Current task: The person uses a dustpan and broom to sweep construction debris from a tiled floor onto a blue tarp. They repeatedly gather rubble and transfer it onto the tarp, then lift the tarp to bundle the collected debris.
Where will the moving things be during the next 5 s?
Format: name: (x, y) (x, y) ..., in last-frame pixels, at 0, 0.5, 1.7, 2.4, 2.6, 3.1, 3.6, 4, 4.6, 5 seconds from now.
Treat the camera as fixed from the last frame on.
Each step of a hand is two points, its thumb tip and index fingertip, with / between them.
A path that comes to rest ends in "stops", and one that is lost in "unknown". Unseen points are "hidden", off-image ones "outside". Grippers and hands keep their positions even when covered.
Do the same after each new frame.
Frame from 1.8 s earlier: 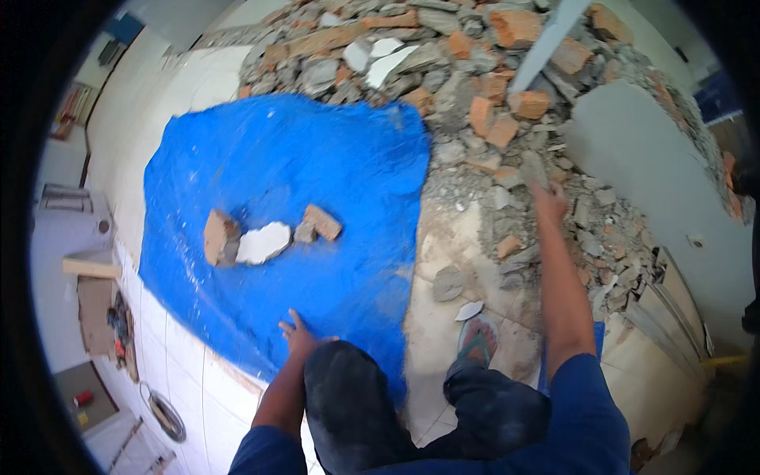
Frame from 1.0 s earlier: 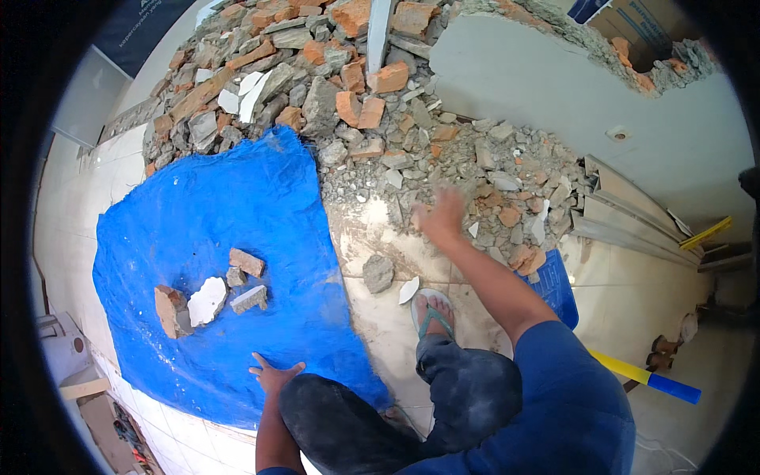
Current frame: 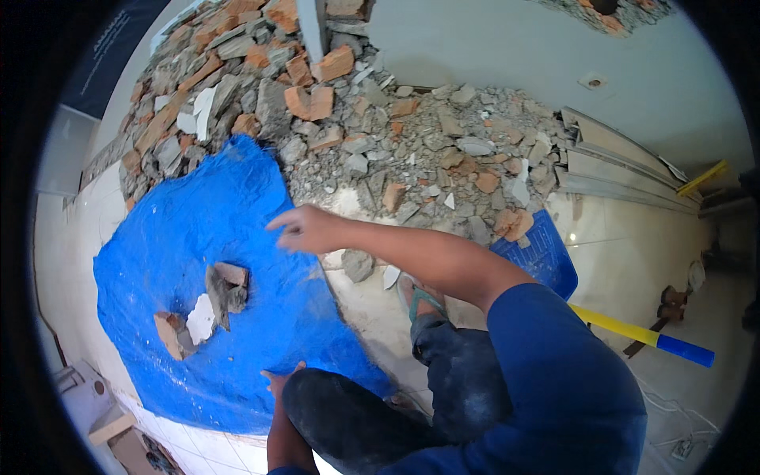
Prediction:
elongated grey concrete fragment: (518, 189) (516, 186) (217, 328) stops
round grey concrete chunk: (357, 265) (357, 265) (359, 264) (392, 284) (396, 283) (209, 281) stops
small orange brick piece: (513, 223) (513, 223) (513, 223) (513, 223) (513, 223) (513, 223) (516, 224) (511, 217) (506, 219) (482, 214)
right hand: (288, 241)/(278, 222) (502, 191)/(525, 182) (370, 279)/(347, 236) (401, 301)/(384, 266) (406, 295)/(390, 264) (284, 318)/(271, 274) (504, 231)/(535, 218) (493, 218)/(525, 209) (489, 218)/(521, 199) (473, 213)/(488, 194)

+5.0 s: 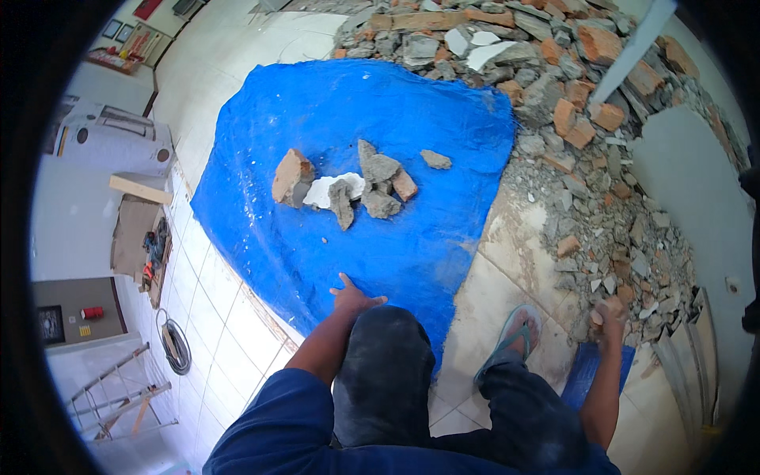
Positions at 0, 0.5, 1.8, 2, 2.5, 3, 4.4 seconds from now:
blue dustpan with yellow handle: (584, 374) (584, 374) (606, 415) (613, 414) (620, 377) (631, 372) (634, 370)
small orange brick piece: (606, 312) (349, 191) stops
left hand: (385, 301)/(335, 273) (379, 303)/(333, 274) (360, 273)/(329, 269) unknown
right hand: (600, 306)/(617, 302) (424, 221)/(454, 174) (584, 445)/(586, 447) (604, 441)/(601, 444) (614, 408)/(617, 408) (633, 403)/(634, 403) (642, 400)/(643, 400)

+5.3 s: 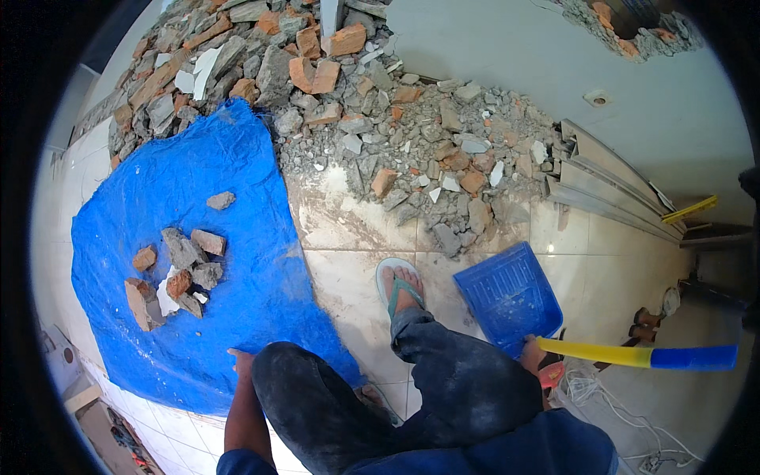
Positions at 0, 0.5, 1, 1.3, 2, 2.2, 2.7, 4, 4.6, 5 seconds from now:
blue dustpan with yellow handle: (513, 300) (482, 222) (489, 238) (484, 236) (211, 213) (167, 245) (354, 186) (523, 234) (514, 234) (544, 264)
left hand: (255, 348)/(227, 358) (268, 345)/(226, 355) (271, 347)/(229, 353) (273, 345)/(229, 352) (279, 347)/(233, 348) (280, 347)/(234, 348) (275, 351)/(229, 348) (246, 345)/(233, 356) (233, 342)/(237, 356) (240, 345)/(243, 358)
right hand: (529, 335)/(533, 333) (497, 231)/(494, 239) (505, 256)/(501, 252) (506, 252)/(501, 247) (226, 175)/(239, 167) (152, 215)/(165, 180) (403, 172)/(411, 167) (537, 256)/(543, 254) (536, 263)/(545, 261) (560, 290)/(564, 287)

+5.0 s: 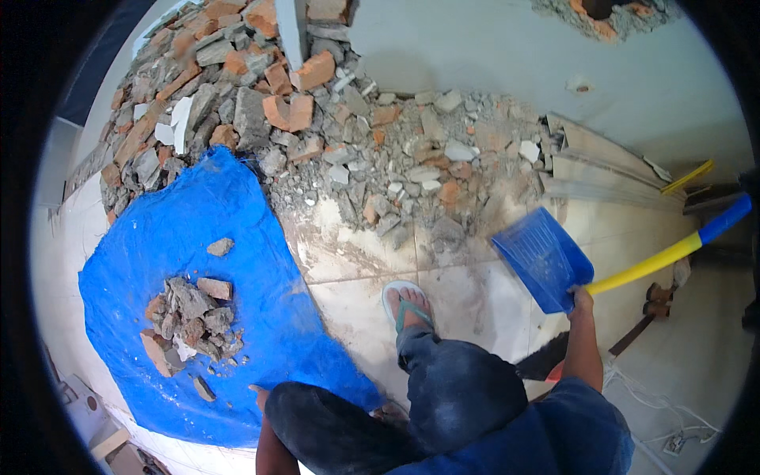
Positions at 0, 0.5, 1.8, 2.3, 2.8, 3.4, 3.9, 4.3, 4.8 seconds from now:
blue dustpan with yellow handle: (547, 261) (521, 216) (458, 224) (467, 243) (405, 238) (192, 301) (217, 263) (391, 225) (383, 270)
left hand: (261, 377)/(265, 389) (259, 380)/(261, 391) (285, 384)/(245, 388) (293, 384)/(250, 387) (297, 380)/(252, 385) (300, 377)/(256, 383) (297, 379)/(254, 384) (286, 381)/(246, 382) (244, 375)/(259, 384)
right hand: (567, 285)/(570, 281) (548, 232)/(553, 226) (472, 217)/(477, 217) (483, 247)/(484, 243) (434, 234)/(429, 229) (171, 277)/(173, 251) (217, 221)/(223, 193) (440, 224)/(439, 212) (418, 246)/(421, 232)

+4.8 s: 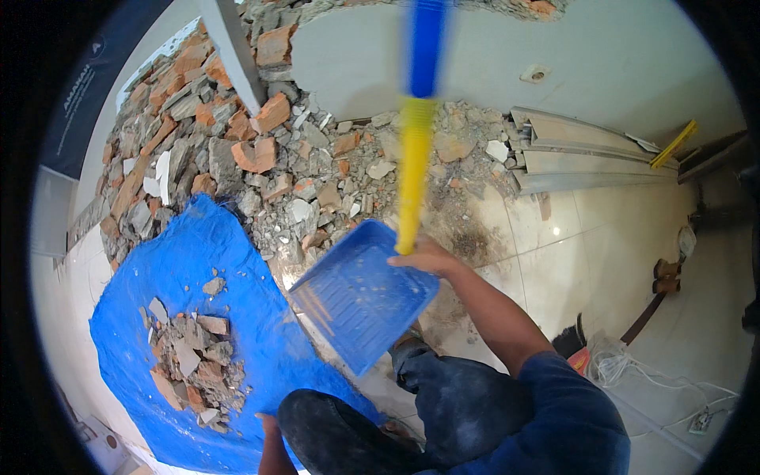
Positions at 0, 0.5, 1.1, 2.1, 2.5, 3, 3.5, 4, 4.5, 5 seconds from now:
blue dustpan with yellow handle: (366, 292) (328, 289) stops
large plastered brick chunk: (454, 146) (454, 146) (454, 146) (439, 149) (436, 152) (428, 209) (338, 308) (197, 353) (201, 359) (201, 359)
pale rounded plaster slab: hidden (399, 148) (394, 152) (404, 235) stops
left hand: (254, 406)/(270, 414) (258, 395)/(264, 409) (260, 393)/(257, 407) (261, 375)/(243, 387) (261, 378)/(237, 388) (269, 381)/(239, 388) (293, 405)/(257, 412) (299, 404)/(257, 414) (285, 399)/(271, 402) (271, 404)/(261, 407)
right hand: (393, 265)/(397, 250) (330, 260)/(319, 219) (392, 168)/(394, 156) (452, 142)/(449, 159) (449, 137)/(448, 155) (433, 207)/(433, 204) (332, 318)/(327, 290) (213, 370)/(198, 329) (377, 245)/(396, 213) (379, 258)/(385, 240)

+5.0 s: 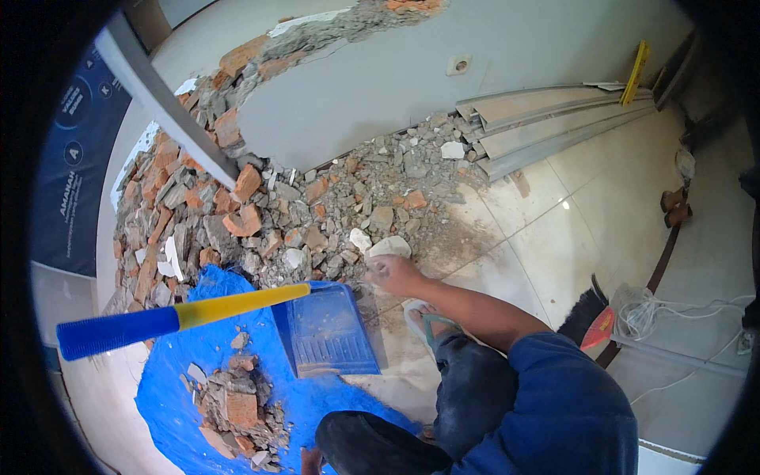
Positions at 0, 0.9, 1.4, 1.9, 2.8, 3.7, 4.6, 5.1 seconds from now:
left hand: (319, 439)/(310, 444) (314, 321)/(260, 317) (277, 295)/(266, 291) (278, 307)/(266, 302) (275, 305)/(263, 300) (269, 303)/(258, 300) (267, 313)/(256, 309) (268, 304)/(257, 306)
right hand: (370, 280)/(374, 263) (423, 126)/(446, 115) (431, 139)/(441, 124) (432, 138)/(436, 129) (410, 195)/(403, 178) (429, 135)/(442, 128) (428, 140)/(440, 134) (424, 150)/(427, 146)

